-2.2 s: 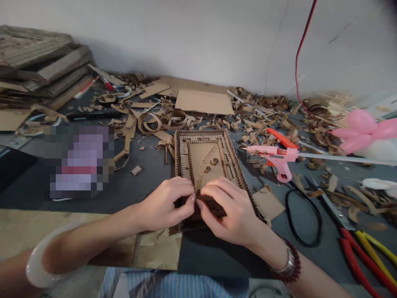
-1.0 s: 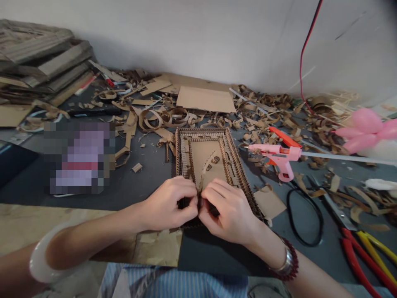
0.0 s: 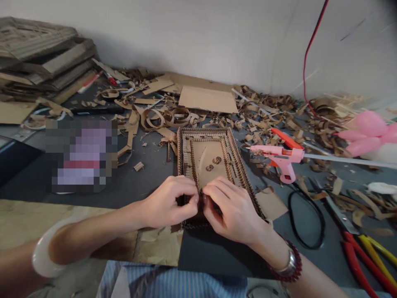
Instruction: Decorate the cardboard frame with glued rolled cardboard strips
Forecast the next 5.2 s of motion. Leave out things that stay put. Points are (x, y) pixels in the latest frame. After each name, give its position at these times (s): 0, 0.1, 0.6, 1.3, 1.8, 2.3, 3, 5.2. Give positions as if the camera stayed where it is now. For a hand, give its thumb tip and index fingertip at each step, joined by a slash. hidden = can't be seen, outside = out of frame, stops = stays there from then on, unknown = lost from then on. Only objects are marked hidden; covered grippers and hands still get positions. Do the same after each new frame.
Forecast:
narrow corrugated cardboard strip: (201, 172) (202, 174) (197, 186) (197, 184) (202, 181) (200, 183) (205, 188) (206, 177)
left hand: (196, 198)/(190, 211) (196, 199)/(190, 213) (198, 202)/(186, 217) (202, 198)/(192, 217) (198, 197)/(188, 215) (202, 193)/(198, 206) (204, 197)/(207, 208) (199, 189)/(200, 199)
right hand: (206, 198)/(203, 203) (209, 198)/(206, 202) (208, 200)/(201, 202) (210, 192)/(205, 195) (209, 190)/(209, 186) (212, 192)/(205, 188) (213, 187)/(211, 188) (251, 167)/(242, 155)

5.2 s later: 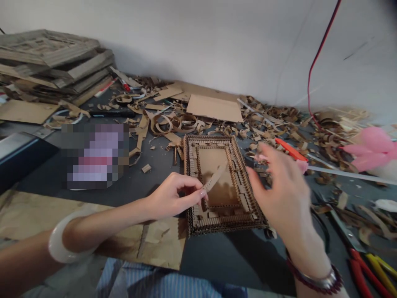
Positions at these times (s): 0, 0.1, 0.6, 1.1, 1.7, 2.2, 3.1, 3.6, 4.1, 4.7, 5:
narrow corrugated cardboard strip: (212, 182) (212, 180) (207, 193) (208, 193) (209, 192) (211, 195) (210, 189) (210, 189) (208, 191) stops
left hand: (206, 194)/(205, 204) (206, 192)/(206, 202) (207, 199)/(206, 208) (207, 197)/(208, 205) (207, 197)/(204, 196) (208, 202)/(206, 202) (209, 201)/(205, 202) (207, 199)/(203, 201) (211, 204)/(208, 208) (210, 207)/(206, 214) (210, 203)/(208, 208)
right hand: (256, 176)/(248, 163) (241, 176)/(233, 164) (218, 197)/(207, 188) (218, 199)/(207, 192) (217, 199)/(204, 194) (219, 196)/(209, 195) (216, 194)/(216, 199) (218, 191)/(217, 194) (215, 196)/(213, 200) (228, 185)/(226, 189) (214, 197)/(215, 196)

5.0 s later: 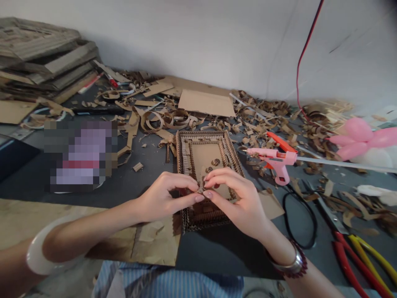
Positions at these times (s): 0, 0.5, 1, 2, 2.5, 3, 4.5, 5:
narrow corrugated cardboard strip: (202, 189) (202, 190) (204, 191) (207, 191) (204, 196) (206, 194) (196, 195) (194, 196)
thin brown paper liner strip: hidden hidden hidden (245, 166) (239, 152) hidden hidden hidden
left hand: (202, 198)/(201, 203) (203, 199)/(197, 207) (202, 200)/(192, 210) (193, 205)/(177, 211) (191, 209)/(177, 212) (194, 200)/(190, 206) (199, 199)/(198, 207) (200, 199)/(200, 205)
right hand: (206, 191)/(207, 191) (211, 187)/(209, 191) (215, 183)/(214, 189) (261, 157)/(261, 161) (253, 174)/(245, 162) (221, 181)/(219, 180) (206, 192)/(201, 198) (203, 196)/(199, 197)

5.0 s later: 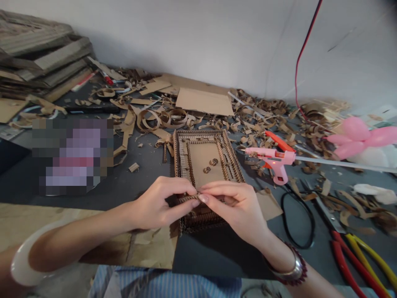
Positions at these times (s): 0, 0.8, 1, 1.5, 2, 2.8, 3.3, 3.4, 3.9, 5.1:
narrow corrugated cardboard strip: (191, 198) (195, 197) (197, 195) (199, 190) (194, 186) (191, 194) (189, 193) (189, 193) (189, 198) (189, 200)
left hand: (197, 201)/(197, 207) (198, 202)/(194, 212) (198, 200)/(195, 208) (198, 197)/(195, 207) (193, 190)/(199, 194) (192, 196)/(195, 204) (193, 198)/(191, 204) (193, 197)/(190, 204) (192, 199)/(185, 210) (193, 201)/(182, 212)
right hand: (201, 198)/(196, 199) (207, 195)/(202, 199) (208, 192)/(205, 198) (217, 183)/(215, 185) (212, 189)/(202, 185) (201, 195)/(197, 199) (203, 196)/(195, 202) (202, 197)/(195, 201) (201, 199)/(196, 206) (201, 200)/(197, 208)

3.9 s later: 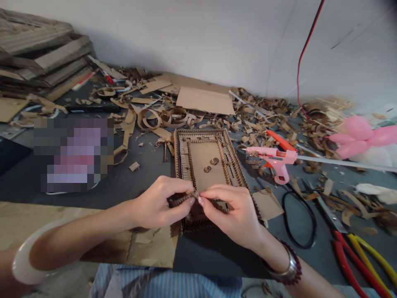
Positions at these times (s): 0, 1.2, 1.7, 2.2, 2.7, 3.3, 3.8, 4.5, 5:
narrow corrugated cardboard strip: (189, 197) (190, 199) (189, 198) (189, 196) (192, 189) (196, 187) (197, 187) (199, 188) (200, 191)
left hand: (193, 198)/(186, 209) (193, 200)/(183, 211) (193, 199)/(183, 210) (193, 200)/(187, 209) (194, 189)/(195, 193) (193, 188)/(198, 185) (194, 186)/(195, 188) (194, 190)/(197, 191) (196, 192)/(202, 195)
right hand: (201, 199)/(197, 205) (201, 199)/(197, 207) (201, 196)/(196, 208) (201, 194)/(195, 190) (201, 194)/(199, 192) (201, 190)/(193, 185) (201, 190)/(199, 189) (201, 191)/(197, 191) (204, 191)/(205, 195)

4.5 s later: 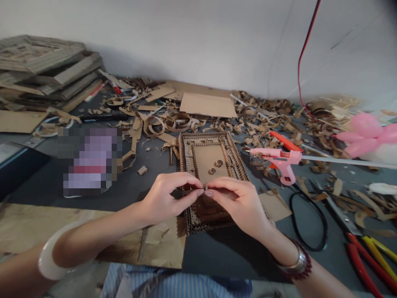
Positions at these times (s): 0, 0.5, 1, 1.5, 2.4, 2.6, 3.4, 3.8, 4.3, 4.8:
narrow corrugated cardboard strip: (205, 189) (207, 191) (206, 194) (205, 195) (209, 199) (207, 191) (208, 184) (209, 185) (210, 193) (204, 188)
left hand: (201, 190)/(204, 192) (202, 193)/(208, 195) (200, 194)/(213, 195) (200, 193)/(213, 194) (204, 201)/(212, 190) (203, 195)/(208, 188) (201, 190)/(207, 186) (202, 191)/(210, 190) (204, 196)/(214, 195) (203, 194)/(202, 189)
right hand: (207, 192)/(203, 192) (210, 192)/(211, 195) (207, 195)/(212, 197) (206, 195)/(206, 196) (205, 198)/(213, 202) (206, 196)/(207, 192) (215, 186)/(207, 182) (215, 186)/(208, 185) (212, 191)/(213, 196) (209, 194)/(201, 190)

